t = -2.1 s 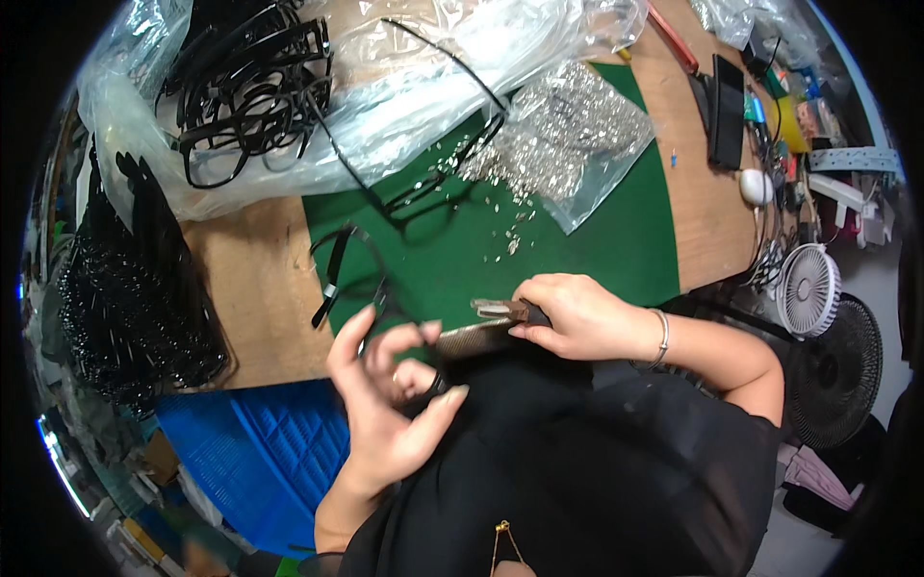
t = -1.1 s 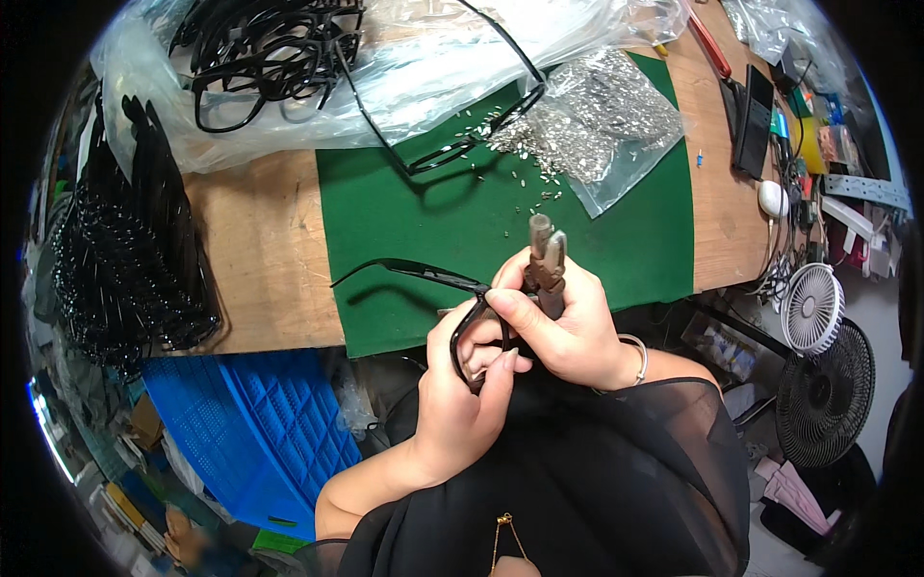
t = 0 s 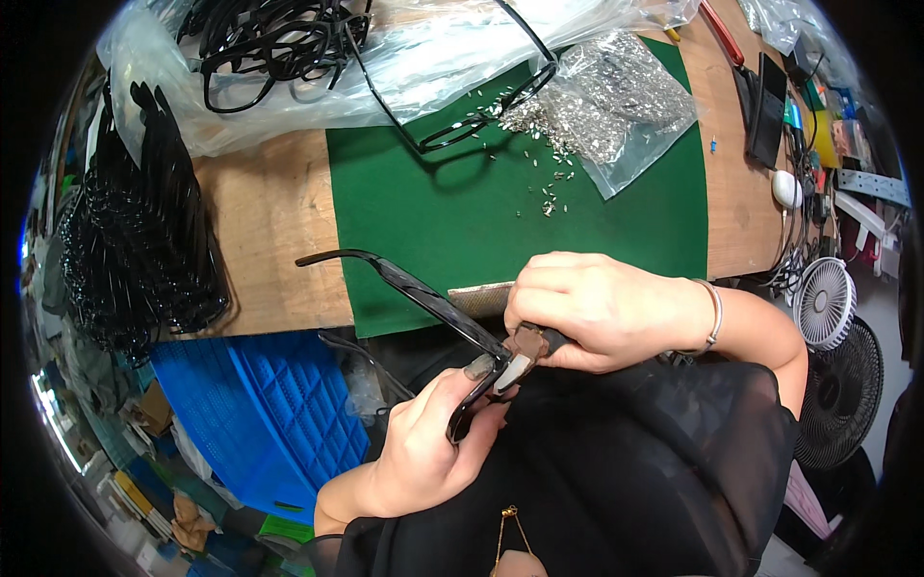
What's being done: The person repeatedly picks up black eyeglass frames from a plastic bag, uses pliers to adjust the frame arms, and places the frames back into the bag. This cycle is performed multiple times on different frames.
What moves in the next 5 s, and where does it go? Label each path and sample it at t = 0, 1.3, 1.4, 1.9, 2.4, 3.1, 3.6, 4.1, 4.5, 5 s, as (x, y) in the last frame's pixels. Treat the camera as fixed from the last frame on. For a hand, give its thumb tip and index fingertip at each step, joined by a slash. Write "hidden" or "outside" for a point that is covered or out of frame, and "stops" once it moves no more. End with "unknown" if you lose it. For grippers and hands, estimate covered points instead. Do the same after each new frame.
metal pliers: (528, 346) (555, 175) (552, 175) (624, 233) (610, 229) (568, 319) (543, 312) (553, 195) (582, 210) (576, 239)
black eyeglass frame: (459, 361) (322, 263) stops
black eyeglass frame: (476, 104) (440, 171) (432, 190) (501, 188) (500, 189) (486, 200) (502, 201) (490, 262) (484, 340) (499, 300)
left hand: (494, 409)/(494, 367) (383, 290)/(370, 216) (425, 365)/(367, 248) (560, 324)/(457, 190) (559, 303)/(484, 203) (544, 336)/(444, 200) (530, 326)/(457, 200) (515, 381)/(436, 261) (468, 378)/(481, 419) (531, 354)/(510, 289)
right hand: (536, 358)/(525, 324) (569, 199)/(578, 190) (565, 196)/(574, 188) (580, 270)/(589, 265) (571, 285)/(570, 273) (565, 354)/(560, 326) (557, 346)/(582, 318) (564, 214)/(573, 197) (568, 239)/(582, 225) (524, 276)/(530, 270)

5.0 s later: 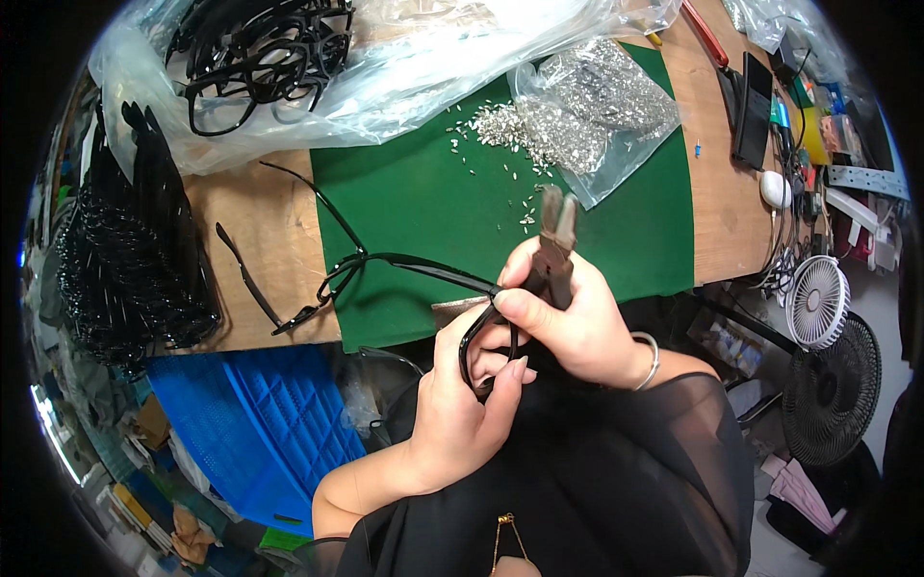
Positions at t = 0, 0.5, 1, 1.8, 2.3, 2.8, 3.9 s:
metal pliers: (553, 254) (547, 260) (526, 362) (525, 322) (515, 293) (521, 293) (519, 214)
black eyeglass frame: (474, 317) (480, 337) (461, 372) (352, 276) (316, 274) stops
black eyeglass frame: hidden hidden hidden hidden hidden (301, 55) (439, 249)
left hand: (514, 368)/(489, 304) (515, 400)/(504, 321) (493, 427)/(488, 370) (375, 327)/(373, 297) (379, 148)/(343, 120) (374, 54)/(352, 57) (483, 355)/(398, 243)
right hand: (501, 293)/(508, 285) (506, 334)/(513, 312) (528, 378)/(526, 347) (521, 349)/(526, 316) (512, 323)/(515, 293) (517, 322)/(523, 295) (540, 230)/(544, 216)

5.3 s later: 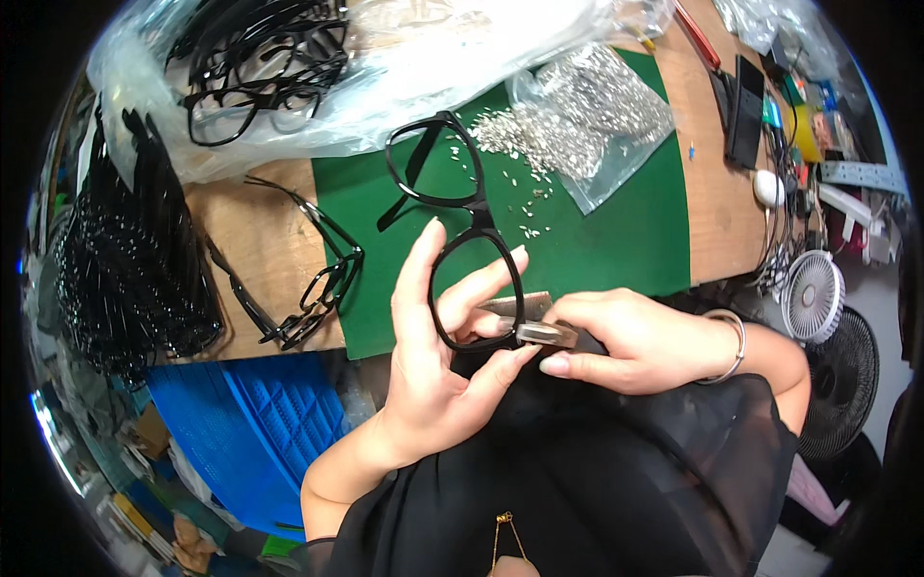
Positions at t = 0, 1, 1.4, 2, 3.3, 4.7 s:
metal pliers: (556, 335) (537, 219) (567, 245) (564, 247) (544, 307) (555, 265)
black eyeglass frame: (471, 224) (465, 276) (500, 328) (495, 316) (355, 281) (338, 277)
black eyeglass frame: (253, 98) (253, 98) (253, 98) (253, 98) (253, 98) (342, 81)
left hand: (523, 348)/(428, 225) (498, 376)/(434, 275) (510, 388)/(499, 390) (523, 372)/(503, 304) (406, 314)/(398, 279) (318, 95)/(349, 90)
right hand: (553, 372)/(548, 340) (553, 237)/(559, 223) (551, 274)/(565, 260) (519, 298)/(522, 283) (535, 332)/(538, 300) (547, 293)/(555, 268)

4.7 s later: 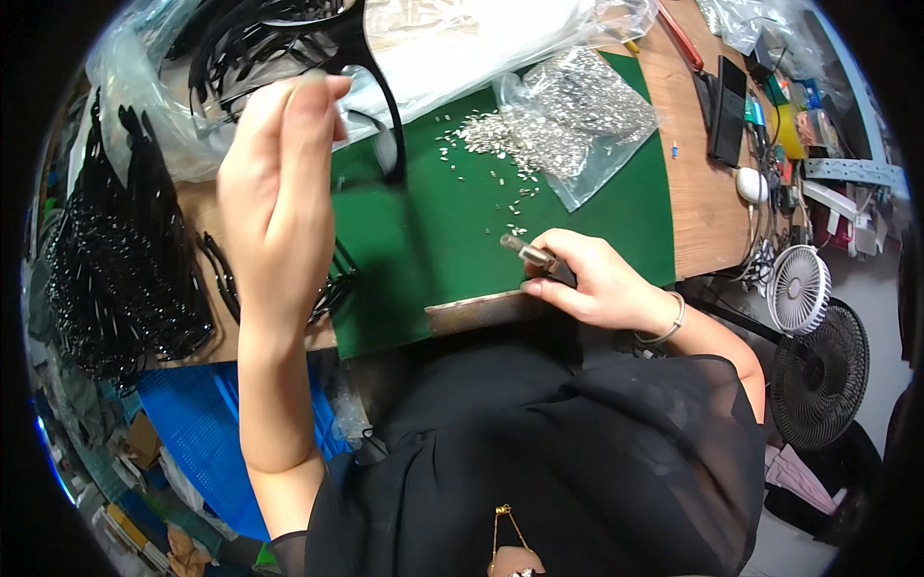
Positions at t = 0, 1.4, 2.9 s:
metal pliers: (541, 260) (594, 268) (529, 332)
black eyeglass frame: (339, 79) (465, 208) (459, 229)
left hand: (317, 92)/(344, 89) (535, 313)/(455, 212) (512, 349)/(427, 225)
right hand: (534, 287)/(541, 263) (543, 296)/(554, 291) (539, 358)/(546, 331)

